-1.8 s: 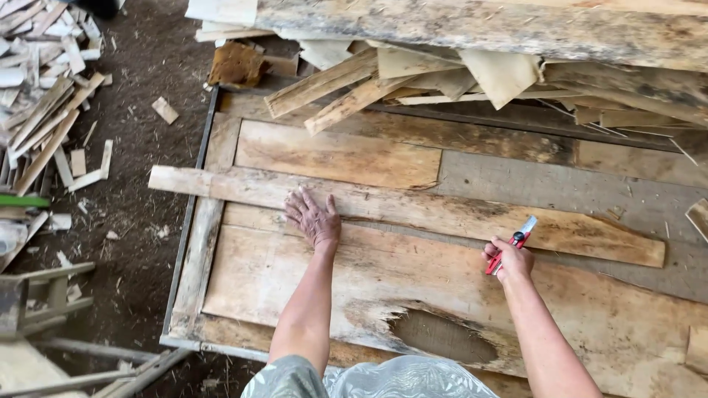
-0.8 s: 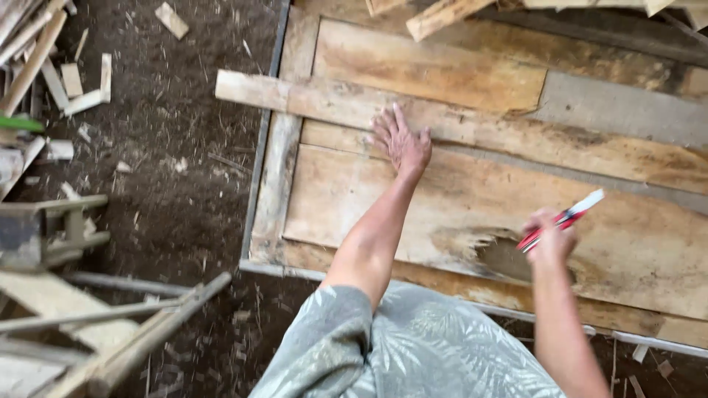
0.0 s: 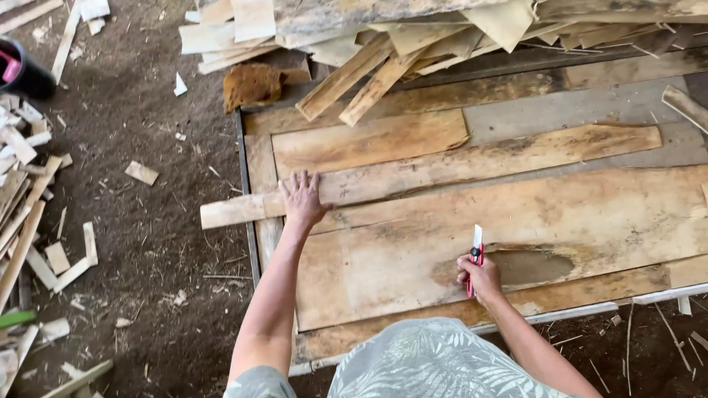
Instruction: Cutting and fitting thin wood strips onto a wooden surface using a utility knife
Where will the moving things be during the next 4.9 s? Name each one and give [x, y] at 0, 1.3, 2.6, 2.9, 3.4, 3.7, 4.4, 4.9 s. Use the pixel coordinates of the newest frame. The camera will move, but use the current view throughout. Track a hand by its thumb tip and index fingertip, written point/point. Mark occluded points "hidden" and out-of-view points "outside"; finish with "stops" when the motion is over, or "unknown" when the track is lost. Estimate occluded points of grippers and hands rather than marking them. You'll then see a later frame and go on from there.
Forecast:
red utility knife: [475, 259] [485, 44] [508, 161] [507, 187] [489, 196] [484, 193] [493, 177] [495, 181]
long tan wood strip: [437, 170] [417, 169] [474, 260] [478, 290] [474, 281] stops
gray mottled wood strip: [465, 6] [465, 6] [537, 128] [522, 161] [489, 178] [468, 161] [450, 169] [441, 170]
left hand: [335, 208]/[317, 171] [351, 184]/[321, 167] [380, 287]/[362, 289] [371, 289]/[360, 286] [356, 218]/[353, 223] [340, 199]/[338, 192] [321, 200]/[318, 190] [311, 194]/[308, 181]
right hand: [457, 260]/[459, 259] [467, 35]/[468, 34] [493, 153]/[503, 158] [482, 180]/[496, 181] [468, 189]/[478, 190] [464, 189]/[475, 185] [474, 176]/[489, 169] [475, 179]/[491, 174]

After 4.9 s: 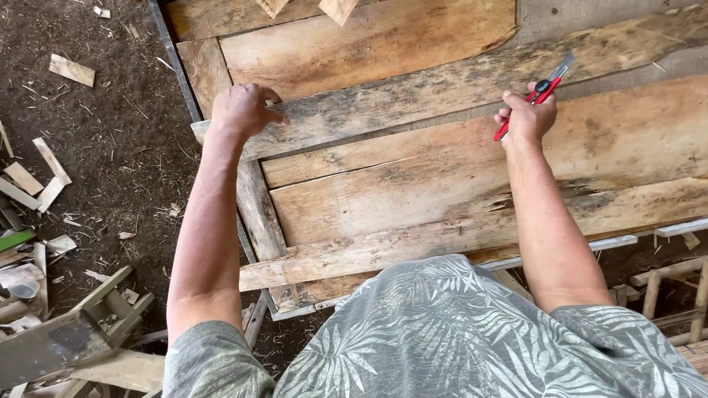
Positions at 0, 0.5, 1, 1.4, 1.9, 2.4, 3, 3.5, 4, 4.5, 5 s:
red utility knife: [535, 96] [534, 92] [531, 93] [532, 96] [540, 165] [555, 223] [547, 280] [593, 247] [485, 218] [372, 228] [369, 220]
long tan wood strip: [487, 230] [487, 230] [487, 230] [487, 230] [487, 230] [527, 229] [502, 244] [515, 195] [481, 163] stops
gray mottled wood strip: [465, 84] [466, 82] [469, 83] [470, 86] [467, 83] [437, 89] stops
left hand: [287, 124]/[280, 104] [285, 138]/[240, 100] [275, 141]/[222, 117] [277, 145]/[225, 120] [275, 143]/[225, 120] [375, 258]/[365, 226] [366, 277]/[352, 277] [411, 236]/[397, 239] [392, 322]/[394, 310] [288, 311]/[281, 319] [250, 315]/[254, 312]
right hand: [508, 92]/[532, 85] [505, 93]/[524, 84] [504, 95]/[525, 87] [505, 99]/[525, 91] [515, 169]/[528, 158] [536, 228]/[539, 223] [531, 265]/[544, 265] [575, 231]/[582, 227] [466, 218]/[467, 210] [356, 229]/[358, 224] [356, 225]/[363, 219]

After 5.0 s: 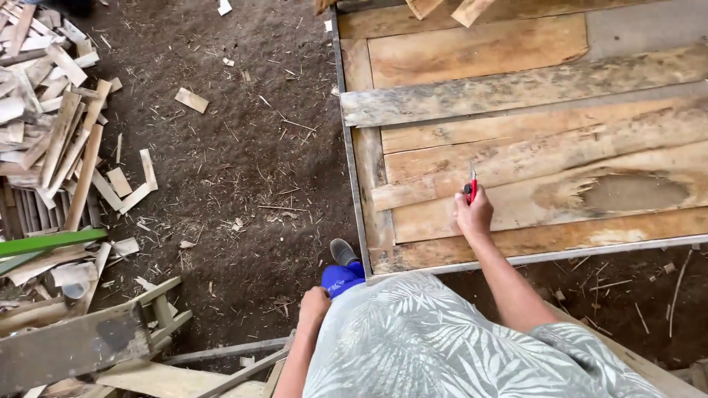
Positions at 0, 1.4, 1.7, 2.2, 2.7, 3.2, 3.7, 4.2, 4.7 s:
red utility knife: [470, 190] [453, 200] [456, 198] [459, 195] [478, 164] [481, 136] [426, 54] [339, 27] [380, 94]
left hand: [329, 298]/[331, 299] [309, 42]/[317, 20] outside outside outside outside [249, 23]/[250, 29] [184, 96]/[193, 99] [220, 99]/[219, 108]
right hand: [458, 195]/[464, 192] [437, 194]/[456, 193] [439, 190]/[458, 195] [447, 185]/[463, 187] [466, 157]/[479, 155] [465, 125]/[472, 124] [406, 46]/[413, 47] [323, 21]/[326, 30] [370, 83]/[370, 91]

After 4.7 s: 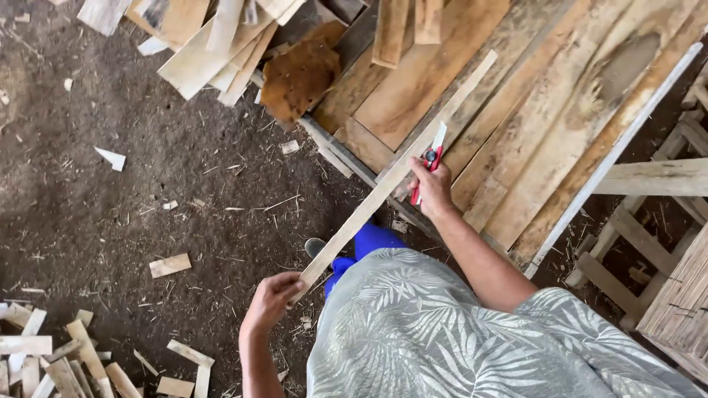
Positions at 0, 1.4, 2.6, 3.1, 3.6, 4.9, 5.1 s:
red utility knife: [429, 161] [494, 102] [511, 99] [517, 84] [502, 82] [496, 90] [500, 95]
gray mottled wood strip: [503, 77] [480, 67] [472, 96] [489, 64] [502, 50] [479, 87] [479, 78]
narrow pale wood strip: [393, 177] [416, 80] stops
left hand: [303, 284]/[307, 291] [417, 191]/[400, 153] [426, 183]/[404, 149] [422, 173]/[417, 137] [421, 173]/[412, 140] [428, 165]/[415, 128] [434, 166]/[417, 130]
right hand: [411, 159]/[416, 164] [477, 109]/[477, 111] [492, 101]/[491, 101] [499, 87]/[501, 94] [486, 96]/[493, 93] [481, 105]/[492, 96] [485, 108]/[491, 104]

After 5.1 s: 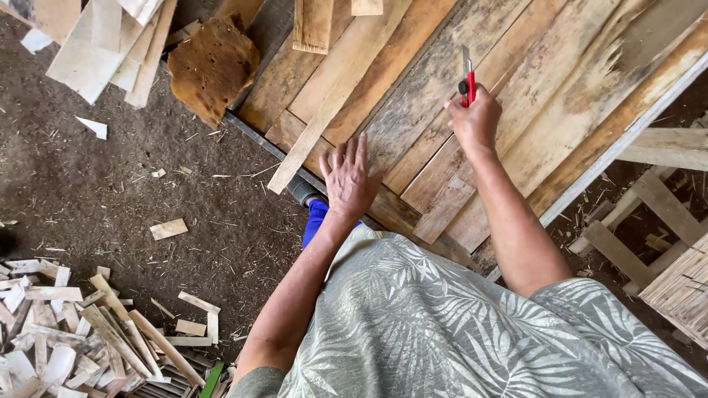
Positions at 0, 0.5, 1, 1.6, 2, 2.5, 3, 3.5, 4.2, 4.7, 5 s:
red utility knife: [468, 85] [473, 86] [446, 72] [440, 81] [443, 79] [446, 76] [453, 75] [456, 73] [490, 89] [486, 224] [486, 232]
gray mottled wood strip: [448, 57] [449, 62] [440, 70] [442, 66] [456, 38] [463, 37] [460, 44] [465, 47] stops
narrow pale wood strip: [343, 77] [343, 77] [343, 77] [343, 77] [360, 59] [415, 58] [411, 58] [411, 62] [400, 71] [399, 70] [422, 37]
left hand: [384, 172]/[361, 133] [383, 167]/[371, 129] [361, 150]/[361, 130] [373, 146]/[362, 127] [314, 141]/[310, 118] [356, 141]/[356, 122] [363, 140]/[354, 110] [355, 144]/[350, 121] [360, 157]/[341, 131] [359, 161]/[344, 134] [362, 162]/[347, 136]
right hand: [449, 101]/[457, 95] [452, 93]/[459, 81] [434, 86]/[442, 71] [427, 91]/[436, 76] [429, 89]/[441, 69] [434, 90]/[453, 57] [435, 89]/[446, 63] [436, 88]/[440, 68] [465, 96]/[469, 81] [467, 231]/[471, 228] [467, 235]/[471, 227]

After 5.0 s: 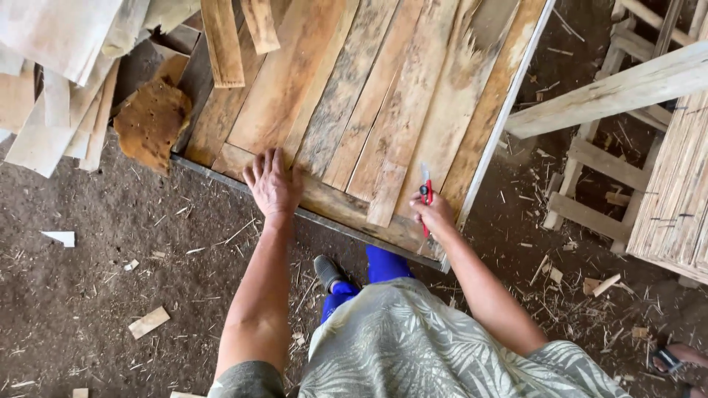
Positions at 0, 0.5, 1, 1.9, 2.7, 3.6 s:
red utility knife: [426, 197] [448, 190] [470, 128] outside outside outside
gray mottled wood strip: [356, 57] [356, 57] [356, 57] [356, 57] outside outside
narrow pale wood strip: [324, 66] [327, 51] stops
left hand: [299, 166]/[280, 149] [350, 190]/[323, 176] [393, 194]/[352, 195] [396, 104]/[359, 117] [390, 118]/[356, 127] [376, 105]/[344, 118]
right hand: [411, 204]/[414, 198] [439, 202]/[436, 196] [456, 134]/[454, 129] outside outside outside

